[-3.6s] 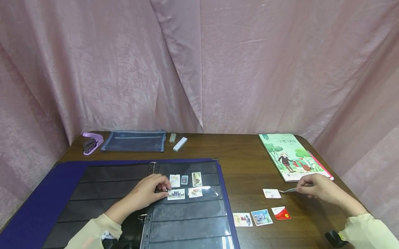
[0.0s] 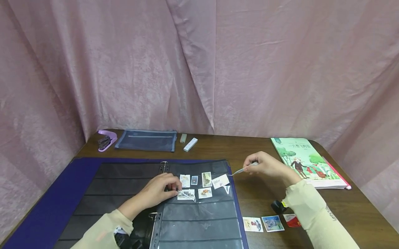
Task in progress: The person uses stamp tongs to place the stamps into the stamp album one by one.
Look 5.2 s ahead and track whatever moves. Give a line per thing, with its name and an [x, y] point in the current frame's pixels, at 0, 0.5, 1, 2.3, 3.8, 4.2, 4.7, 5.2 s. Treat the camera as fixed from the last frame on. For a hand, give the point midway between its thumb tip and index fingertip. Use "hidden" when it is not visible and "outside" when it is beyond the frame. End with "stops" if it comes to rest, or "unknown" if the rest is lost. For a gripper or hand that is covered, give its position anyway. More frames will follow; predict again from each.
metal stamp tongs: [243, 169] [242, 172] [240, 172] [242, 175] [229, 171] [230, 173] [227, 175] [227, 176]
white stamp with pale drawing: [220, 181] [219, 183] [218, 183] [219, 184] [219, 184] [220, 186] [219, 191] [220, 193]
right hand: [243, 170] [242, 172] [240, 172] [242, 174] [229, 171] [229, 171] [226, 173] [226, 175]

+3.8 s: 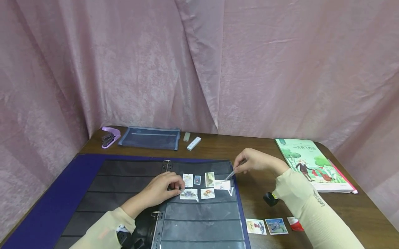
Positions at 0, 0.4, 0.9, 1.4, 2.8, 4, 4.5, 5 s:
metal stamp tongs: [233, 172] [233, 174] [231, 176] [231, 177] [231, 175] [257, 188] [271, 202] [279, 214]
white stamp with pale drawing: [222, 185] [223, 187] [222, 192] [223, 194] stops
left hand: [181, 190] [181, 190] [181, 190] [181, 190] [181, 190] [183, 200] [182, 213] [183, 213]
right hand: [233, 172] [233, 171] [230, 174] [229, 175] [231, 173] [260, 187] [275, 203] [284, 215]

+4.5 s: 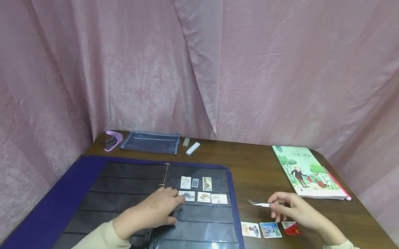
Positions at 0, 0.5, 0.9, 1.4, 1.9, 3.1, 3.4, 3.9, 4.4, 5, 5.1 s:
metal stamp tongs: [265, 205] [273, 217] [277, 221] [276, 223] [273, 222] [274, 217] [268, 212] [250, 201] [232, 194] [218, 191] [216, 191]
cream stamp with colorful figures: [251, 230] [251, 230] [251, 230] [251, 230] [251, 230] [252, 223] [246, 217] [228, 207] [212, 199] [199, 195] [196, 196]
left hand: [179, 213] [180, 214] [179, 213] [179, 212] [179, 212] [178, 203] stops
right hand: [269, 205] [277, 217] [281, 221] [279, 225] [274, 224] [277, 217] [270, 211] [250, 201] [234, 194] [219, 191] [217, 191]

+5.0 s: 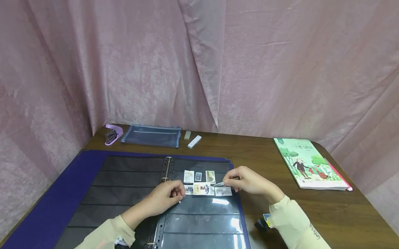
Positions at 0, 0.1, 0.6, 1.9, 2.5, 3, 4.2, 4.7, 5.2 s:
metal stamp tongs: [221, 184] [219, 184] [212, 187] [211, 193] [208, 190] [207, 192] [201, 189] [212, 185] [227, 188]
cream stamp with colorful figures: [202, 189] [199, 189] [192, 194] [191, 202] stops
right hand: [223, 184] [220, 184] [212, 188] [214, 192] [209, 189] [208, 191] [203, 189] [214, 185] [227, 187]

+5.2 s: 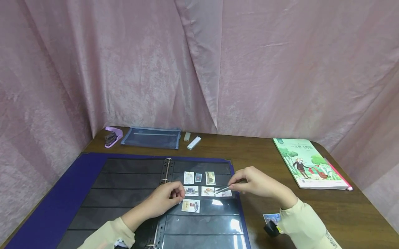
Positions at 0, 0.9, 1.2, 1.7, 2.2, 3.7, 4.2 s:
metal stamp tongs: [227, 188] [249, 194] [258, 197] [271, 203] [286, 208] [294, 214] [296, 212]
right hand: [226, 187] [251, 193] [260, 196] [274, 202] [287, 206] [296, 214] [298, 212]

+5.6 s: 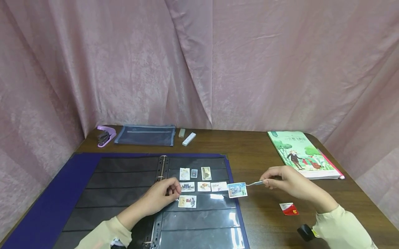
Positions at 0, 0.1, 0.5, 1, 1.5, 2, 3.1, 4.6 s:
metal stamp tongs: [259, 183] [256, 181] [247, 177] [238, 176] [233, 182] [231, 185] [231, 185] [235, 187]
blue picture stamp: [237, 190] [234, 188] [226, 184] [218, 183] [213, 191] [213, 195] [213, 199] [217, 201]
right hand: [260, 182] [257, 181] [248, 177] [238, 176] [234, 181] [233, 183] [232, 183] [236, 185]

